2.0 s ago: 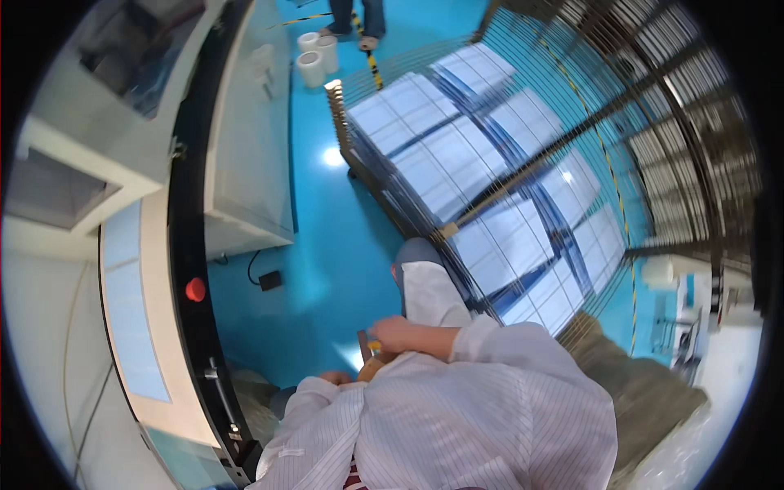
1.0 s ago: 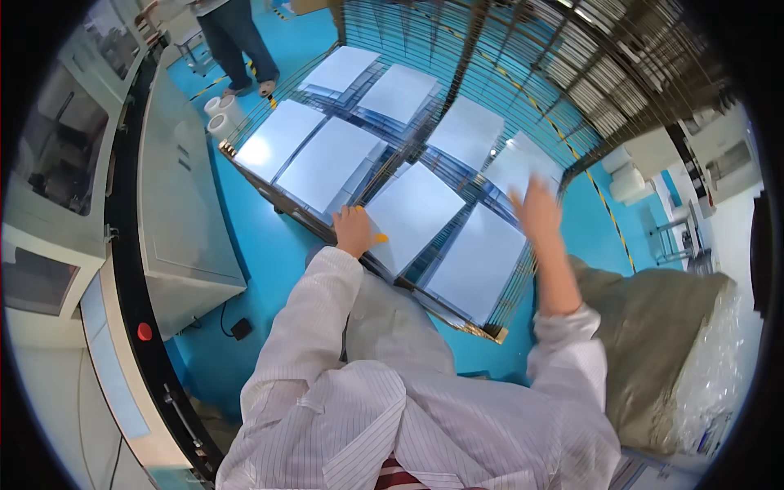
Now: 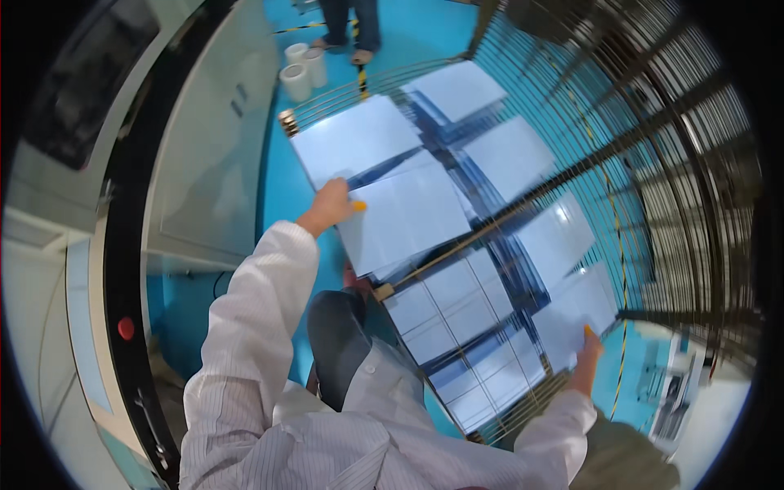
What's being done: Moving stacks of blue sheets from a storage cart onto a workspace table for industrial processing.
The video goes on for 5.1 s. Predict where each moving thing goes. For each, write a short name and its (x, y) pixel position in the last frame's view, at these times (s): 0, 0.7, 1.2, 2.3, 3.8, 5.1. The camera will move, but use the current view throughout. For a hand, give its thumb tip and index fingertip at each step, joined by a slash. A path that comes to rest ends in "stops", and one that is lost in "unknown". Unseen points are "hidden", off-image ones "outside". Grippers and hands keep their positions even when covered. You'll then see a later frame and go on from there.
fanned stack of blue sheets: (402, 214) (361, 151) (351, 162) (348, 208) (350, 221) (390, 265)
small bunch of blue sheets: (573, 316) (561, 244) (563, 236) (392, 235) (380, 204) hidden
left hand: (359, 207)/(340, 193) (320, 150)/(306, 135) (303, 162)/(300, 159) (315, 236)/(327, 234) (311, 273)/(326, 262) (334, 296)/(341, 287)
right hand: (589, 322)/(585, 327) (585, 265)/(581, 261) (585, 254)/(584, 252) (431, 237)/(437, 221) (395, 267)/(397, 268) (502, 395)/(516, 404)

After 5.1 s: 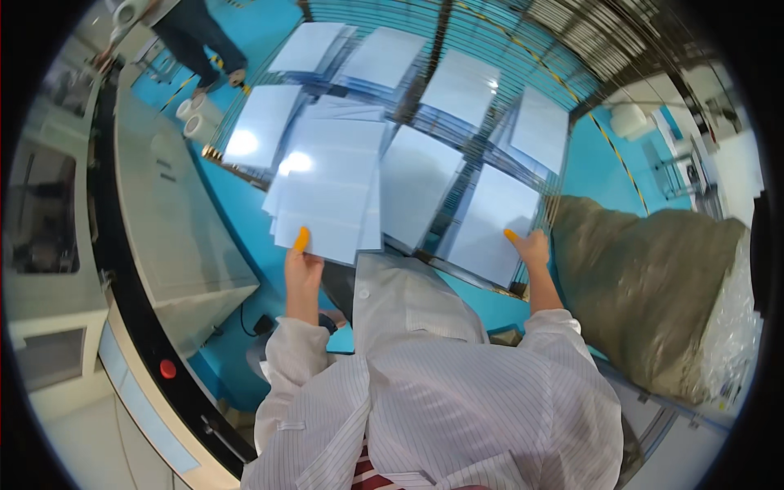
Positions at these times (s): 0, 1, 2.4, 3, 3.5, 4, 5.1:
fanned stack of blue sheets: (328, 181) (401, 194) (324, 151) (270, 142) (273, 139) (282, 177) (285, 194)
small bunch of blue sheets: (492, 224) (540, 141) (399, 65) (373, 53) (313, 62) (343, 100) hidden
left hand: (302, 231)/(305, 224) (374, 237)/(368, 231) (301, 173)/(292, 173) (247, 164)/(248, 162) (256, 160)/(254, 160) (269, 197)/(267, 192) (271, 248)/(271, 239)
right hand: (511, 238)/(532, 240) (554, 146)/(553, 150) (416, 63)/(413, 69) (392, 54)/(392, 55) (325, 59)/(326, 62) (360, 99)/(360, 99) (399, 242)/(395, 227)

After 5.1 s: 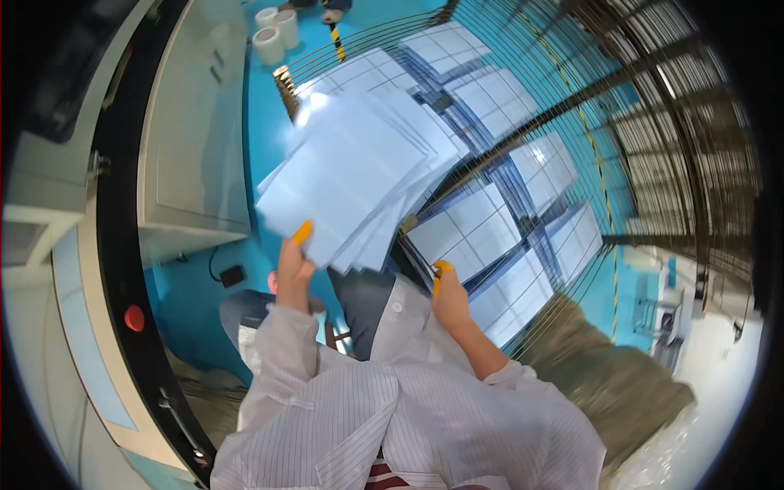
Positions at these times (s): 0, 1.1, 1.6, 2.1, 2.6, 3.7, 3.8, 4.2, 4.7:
fanned stack of blue sheets: (349, 174) (452, 220) (453, 229) (446, 231) (458, 234) (438, 203) (426, 190) (394, 169) (397, 168)
small bunch of blue sheets: (508, 298) (553, 269) (571, 250) (519, 172) (536, 168) (546, 172) (551, 167) (498, 118) (499, 104)
left hand: (307, 223)/(307, 211) (416, 244)/(415, 239) (421, 257)/(416, 248) (418, 264)/(412, 255) (436, 267)/(430, 262) (411, 230)/(402, 215) (390, 214)/(383, 199) (360, 187)/(350, 180) (369, 193)/(365, 192)
right hand: (437, 283)/(439, 267) (573, 292)/(570, 285) (593, 268)/(591, 267) (537, 184)/(541, 184) (549, 178)/(549, 182) (563, 189)/(560, 186) (565, 188)/(561, 184) (516, 124)/(513, 124) (515, 114)/(512, 113)

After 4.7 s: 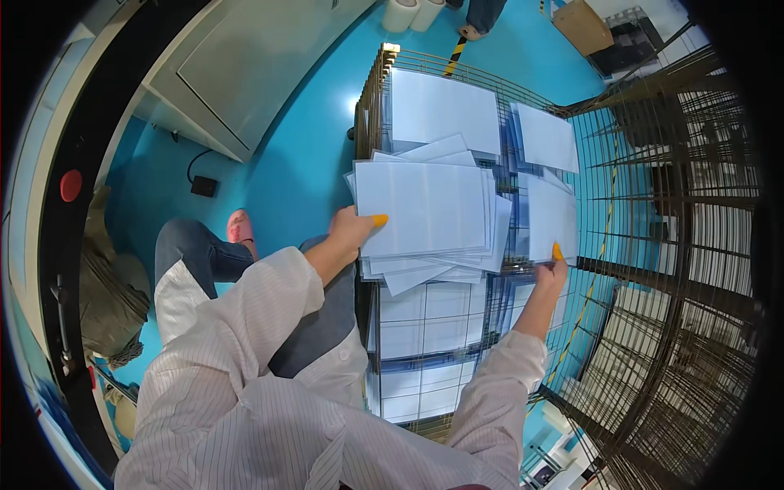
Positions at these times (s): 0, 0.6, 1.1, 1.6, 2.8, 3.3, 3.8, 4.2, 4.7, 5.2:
fanned stack of blue sheets: (425, 214) (432, 214) (431, 216) (403, 243) (398, 248) (394, 236) (309, 203) (315, 204) (443, 223) (427, 208)
small bunch of blue sheets: (551, 220) (551, 145) (548, 138) (473, 124) hidden hidden hidden hidden hidden hidden
small bunch of blue sheets: hidden hidden hidden hidden hidden (429, 393) (429, 393) (429, 393) (433, 387) (504, 357)
hinged wire rack shelf: (508, 267) (508, 267) (508, 267) (508, 267) (508, 267) (500, 271) (502, 286) hidden hidden hidden
left hand: (383, 218)/(379, 213) (389, 230)/(377, 226) (391, 224)/(389, 219) (373, 258)/(375, 251) (352, 257)/(359, 242) (330, 235)/(335, 217) (189, 224)/(209, 203) (197, 232)/(220, 209) (385, 206)/(388, 196) (387, 212)/(376, 212)
right hand: (559, 243)/(558, 238) (545, 157)/(546, 154) (554, 153)/(552, 158) (484, 137)/(482, 136) (411, 293)/(411, 293) (362, 350)/(380, 343) (390, 375)/(394, 367) (510, 393)/(532, 400) (450, 406)/(448, 406) (505, 387)/(498, 392)

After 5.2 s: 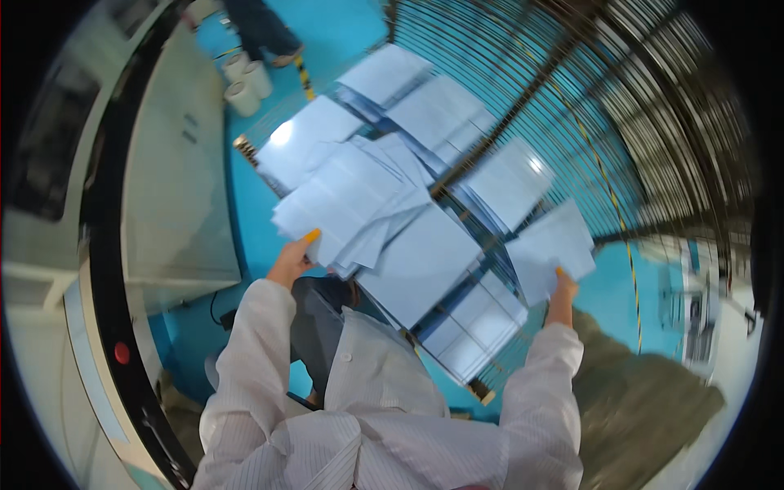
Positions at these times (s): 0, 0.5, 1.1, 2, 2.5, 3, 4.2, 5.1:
small bunch of blue sheets: (551, 251) (558, 233) (500, 191) hidden hidden hidden hidden hidden
thick stack of glossy blue sheets: hidden outside outside outside outside outside outside (404, 240)
left hand: (330, 229)/(331, 236) (323, 243)/(316, 255) (308, 323)/(304, 308) (317, 309)/(315, 295) (247, 423)/(239, 410) outside unknown
right hand: (576, 275)/(577, 285) (573, 254)/(566, 248) (527, 216)/(531, 205) (495, 198)/(496, 188) (338, 190)/(331, 181) (230, 351)/(224, 343) outside (424, 236)/(432, 236)

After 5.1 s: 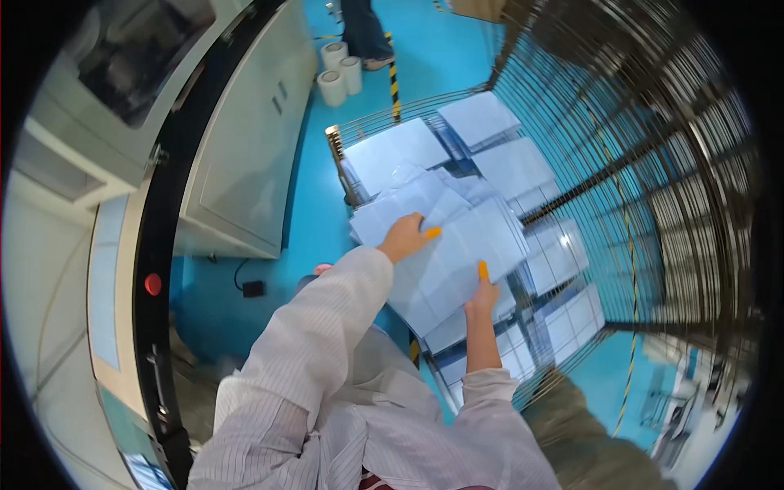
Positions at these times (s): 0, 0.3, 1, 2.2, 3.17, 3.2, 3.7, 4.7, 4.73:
thick stack of glossy blue sheets: (459, 263) (448, 261) (420, 266) (375, 357) stops
left hand: (439, 230)/(421, 221) (383, 201)/(373, 196) (368, 207)/(363, 210) (322, 359)/(321, 358) (300, 389)/(296, 391) (300, 389)/(297, 391) outside outside outside
right hand: (480, 264)/(484, 267) (482, 276)/(512, 274) (465, 277)/(485, 263) (453, 274)/(469, 259) (426, 273)/(424, 255) (426, 273)/(424, 255) (246, 404)/(235, 393) outside outside

